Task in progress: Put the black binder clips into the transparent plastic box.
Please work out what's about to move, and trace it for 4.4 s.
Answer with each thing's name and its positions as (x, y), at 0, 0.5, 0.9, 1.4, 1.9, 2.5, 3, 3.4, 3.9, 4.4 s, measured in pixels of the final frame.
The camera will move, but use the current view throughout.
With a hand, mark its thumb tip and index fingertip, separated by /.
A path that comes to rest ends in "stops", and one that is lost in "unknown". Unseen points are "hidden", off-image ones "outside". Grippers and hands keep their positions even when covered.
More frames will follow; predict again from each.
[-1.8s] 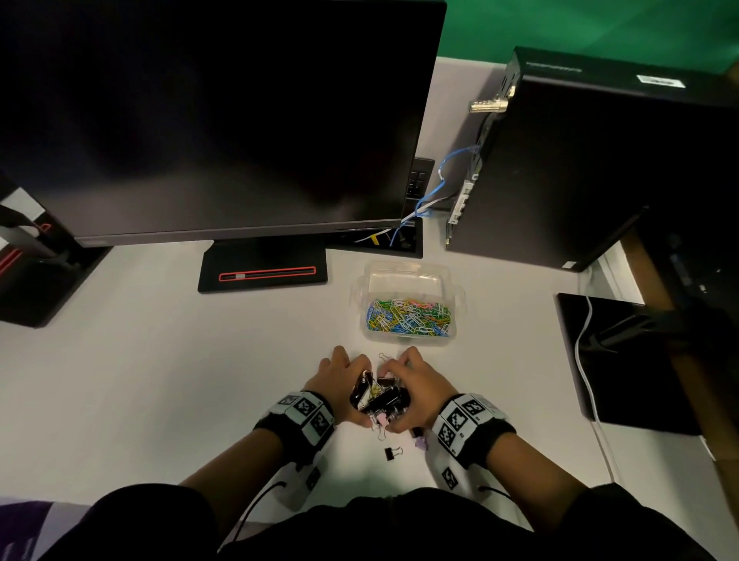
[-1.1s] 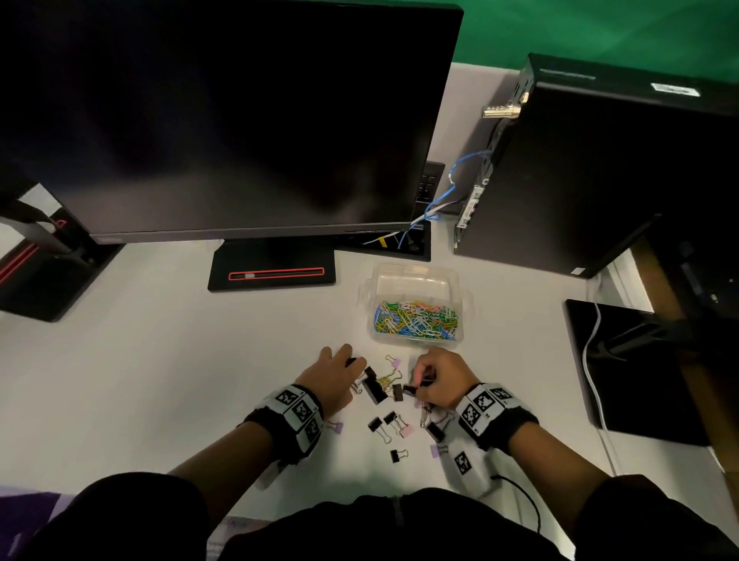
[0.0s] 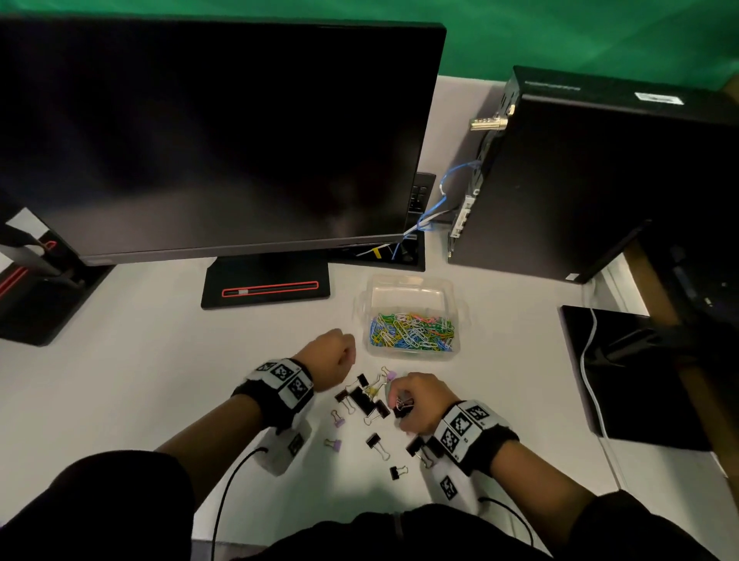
bunch of black binder clips: (403, 405) (418, 391) (439, 292) (423, 297) stops
bunch of black binder clips: hidden (373, 298) (393, 288) (394, 295) (394, 295) (394, 295) (394, 295) (394, 295) (394, 295) hidden
bunch of black and pink binder clips: hidden hidden (422, 438) (422, 438) (422, 438) (422, 438) (422, 438) (406, 425) (406, 411) (421, 399)
bunch of black binder clips: (363, 400) (363, 400) (363, 400) (363, 400) (363, 400) (363, 400) (363, 400) (381, 428) (373, 402) (387, 312)
left hand: (346, 354)/(350, 363) (371, 286)/(382, 289) (394, 272)/(401, 273) (384, 276)/(402, 270) (338, 338)/(340, 329) (354, 428)/(363, 389) (345, 466)/(350, 386) (391, 461)/(389, 391) (358, 404)/(368, 397) (388, 323)/(392, 314)
right hand: (401, 422)/(389, 410) (419, 411)/(403, 400) (431, 311)/(423, 297) (436, 291)/(413, 282) (427, 349)/(416, 352) (390, 407)/(368, 401) (436, 479)/(421, 393) (390, 453)/(387, 400) (398, 427)/(400, 411) (413, 410)/(410, 406)

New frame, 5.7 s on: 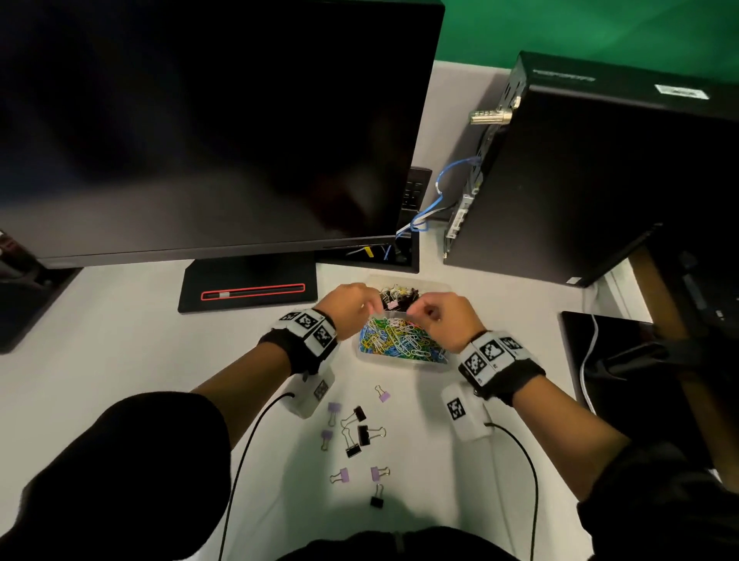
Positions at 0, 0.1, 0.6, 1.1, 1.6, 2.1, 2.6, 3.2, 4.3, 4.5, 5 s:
small black binder clip: (376, 501) (376, 501) (376, 501) (372, 505) (366, 481) stops
bunch of black and purple binder clips: (365, 435) (365, 435) (365, 435) (370, 455) (384, 451) (410, 435) (407, 448) (407, 421) hidden hidden hidden
bunch of black and purple binder clips: (346, 443) (346, 443) (346, 443) (349, 459) (350, 448) (355, 439) (350, 416) (344, 389) hidden hidden hidden
left hand: (363, 302)/(381, 309) (357, 328)/(370, 338) (360, 487)/(355, 400) (354, 485)/(353, 433) (352, 468)/(346, 430) (352, 445)/(360, 427) (337, 439)/(351, 432) (340, 391)/(352, 397) (371, 317)/(384, 313) (353, 407)/(353, 392) (321, 463)/(324, 451)
right hand: (418, 314)/(407, 314) (406, 349)/(397, 349) (382, 437)/(358, 409) (371, 512)/(353, 440) (379, 465)/(374, 451) (403, 452)/(399, 446) (385, 487)/(370, 432) (404, 442)/(400, 438) (410, 389)/(405, 386) (388, 422)/(391, 400) (398, 430)/(389, 427)

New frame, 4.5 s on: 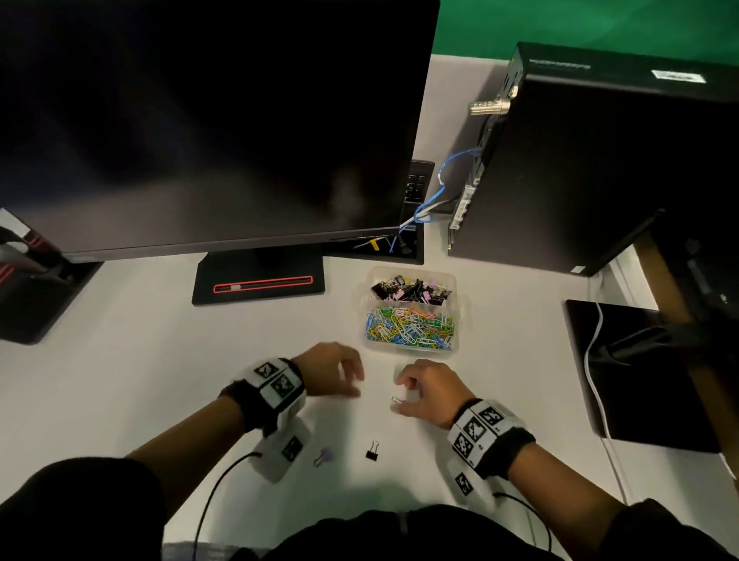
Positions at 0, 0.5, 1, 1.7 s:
left hand: (360, 392)/(360, 378) (330, 445)/(332, 434) (336, 396)/(349, 388) (400, 276)/(409, 277)
right hand: (394, 406)/(397, 386) (403, 414)/(395, 412) (377, 462)/(360, 446) (429, 303)/(434, 293)

